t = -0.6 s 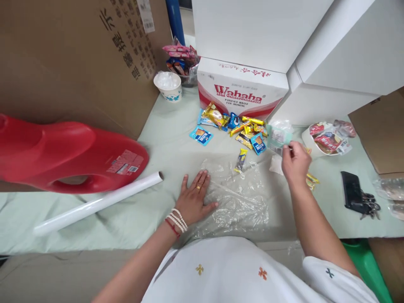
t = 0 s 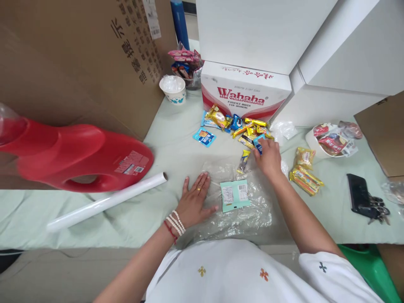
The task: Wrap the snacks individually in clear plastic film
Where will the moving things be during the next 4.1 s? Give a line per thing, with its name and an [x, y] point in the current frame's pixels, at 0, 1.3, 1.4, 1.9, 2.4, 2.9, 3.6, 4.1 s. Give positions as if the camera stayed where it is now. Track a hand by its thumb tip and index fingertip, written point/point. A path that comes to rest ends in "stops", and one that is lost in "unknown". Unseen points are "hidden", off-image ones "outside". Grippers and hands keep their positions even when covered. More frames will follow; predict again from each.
clear plastic film sheet: [239, 202] [235, 201] [235, 201] [233, 198] [230, 198] [220, 190] [237, 186] [231, 188]
yellow snack packet with black stripe: [247, 141] [243, 142] [243, 145] [237, 186] [230, 191] [230, 191] [240, 202] [233, 188]
light blue snack packet: [259, 144] [248, 155] [251, 160] stops
right hand: [252, 150]/[254, 144] [251, 149]/[245, 138] [252, 150]/[245, 140] [247, 188]/[236, 180] [255, 231]/[249, 219] [254, 187]/[252, 184] [229, 167]/[228, 169] [240, 198]/[229, 196]

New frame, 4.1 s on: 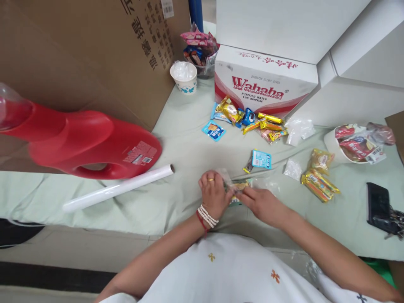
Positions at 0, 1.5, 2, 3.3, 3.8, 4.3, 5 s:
mint green snack packet: [236, 195] [241, 190] [235, 191] [303, 156] stops
white paper cup with blue pattern: [185, 78] [185, 78] [185, 78] [185, 78] [185, 71] [212, 125] [230, 175]
wad of white plastic film: [183, 71] [183, 71] [183, 71] [183, 71] [184, 66] [212, 125] [220, 179]
white paper bowl of red snack packets: [352, 146] [352, 146] [352, 146] [355, 138] [371, 142] stops
left hand: [234, 185]/[225, 179] [238, 190]/[235, 178] [235, 192]/[228, 190] [216, 193]/[211, 194] [196, 87]/[195, 80] [209, 140]/[211, 144] [214, 190]/[221, 182]
right hand: [247, 198]/[235, 195] [260, 187]/[258, 182] [232, 214]/[230, 192] [346, 151]/[341, 147] unknown

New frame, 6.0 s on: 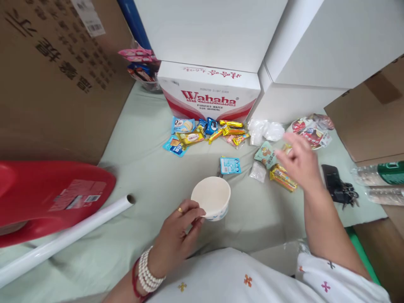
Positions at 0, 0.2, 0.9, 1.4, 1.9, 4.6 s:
white paper cup with blue pattern: [211, 199] [243, 202] [335, 110] stops
wrapped bundle of yellow snack sticks: [283, 178] [283, 178] [283, 178] [287, 176] [302, 170] [324, 127]
clear plastic tub: [148, 80] [148, 80] [148, 80] [148, 80] [148, 80] [153, 139]
bunch of pink, blue and brown snack packets: [141, 64] [141, 64] [141, 64] [141, 64] [141, 64] [144, 125]
left hand: [200, 217]/[208, 216] [229, 217]/[238, 221] [190, 212]/[190, 204] [200, 208]/[202, 206] [194, 219]/[195, 214] [150, 153]/[148, 157]
right hand: [276, 155]/[282, 141] [263, 224]/[252, 215] unknown

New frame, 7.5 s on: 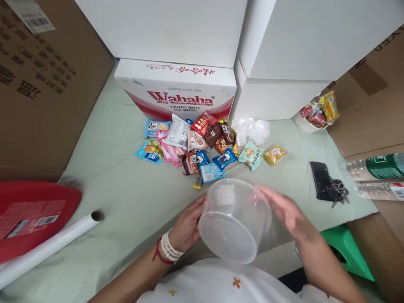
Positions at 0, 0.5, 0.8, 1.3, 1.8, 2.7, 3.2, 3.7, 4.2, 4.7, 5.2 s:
clear plastic tub: [235, 221] [305, 133] [288, 132] stops
folded piece of clear plastic film: [226, 196] [224, 199] [199, 217] [186, 217] [189, 222] [188, 222] [186, 211] [209, 210] [193, 212] [201, 226] [195, 228]
left hand: [212, 204]/[213, 203] [220, 212]/[229, 207] [191, 227]/[197, 225] [186, 222]/[189, 217] [168, 225]/[172, 227] [182, 224]/[184, 225] [159, 215]/[165, 220] [194, 219]/[195, 213] [130, 202]/[125, 200] [187, 244]/[197, 241] [176, 266]/[185, 260]
right hand: [286, 212]/[261, 190] [303, 142]/[301, 145] [283, 150]/[284, 140] [192, 222]/[188, 216] [205, 203]/[210, 206] [183, 216]/[188, 218] [206, 205]/[210, 210] [226, 214]/[230, 219] [230, 216]/[235, 221] [226, 231]/[232, 236] [196, 207]/[203, 211]

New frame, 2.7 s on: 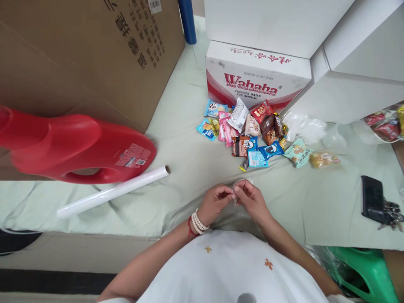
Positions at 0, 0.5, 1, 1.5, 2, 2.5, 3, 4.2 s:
folded piece of clear plastic film: [237, 194] [239, 184] [260, 188] [245, 187] [244, 202] [241, 201] [241, 202] [233, 200]
left hand: [236, 193]/[233, 196] [221, 180]/[220, 186] [249, 192]/[242, 189] [198, 165]/[192, 163] [233, 211]/[239, 213] [225, 225]/[231, 223] [232, 186]/[229, 192] [230, 191]/[222, 177]
right hand: [237, 188]/[236, 191] [259, 183]/[259, 189] [280, 195]/[279, 201] [281, 198]/[282, 205] [268, 211]/[271, 218] [246, 184]/[248, 189] [254, 189]/[257, 194] [244, 182]/[246, 183]

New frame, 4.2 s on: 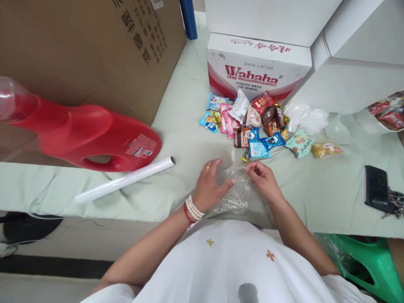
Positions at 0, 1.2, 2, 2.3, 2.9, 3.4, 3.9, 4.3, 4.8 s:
folded piece of clear plastic film: [235, 187] [229, 170] [221, 170] [222, 171] [237, 184] [237, 187] [240, 188] [235, 187] [240, 173]
left hand: [231, 178]/[224, 166] [246, 198]/[244, 202] [241, 189]/[235, 195] [233, 182]/[229, 188] [223, 182]/[220, 186] [227, 175]/[225, 178] [241, 187]/[233, 189] [221, 175]/[219, 186] [230, 182]/[218, 158]
right hand: [245, 170]/[247, 172] [264, 202]/[264, 206] [243, 193]/[243, 197] [248, 190]/[249, 193] [246, 178]/[244, 184] [250, 183]/[251, 190] [245, 180]/[242, 183] [251, 180]/[246, 181] [255, 179]/[250, 179]

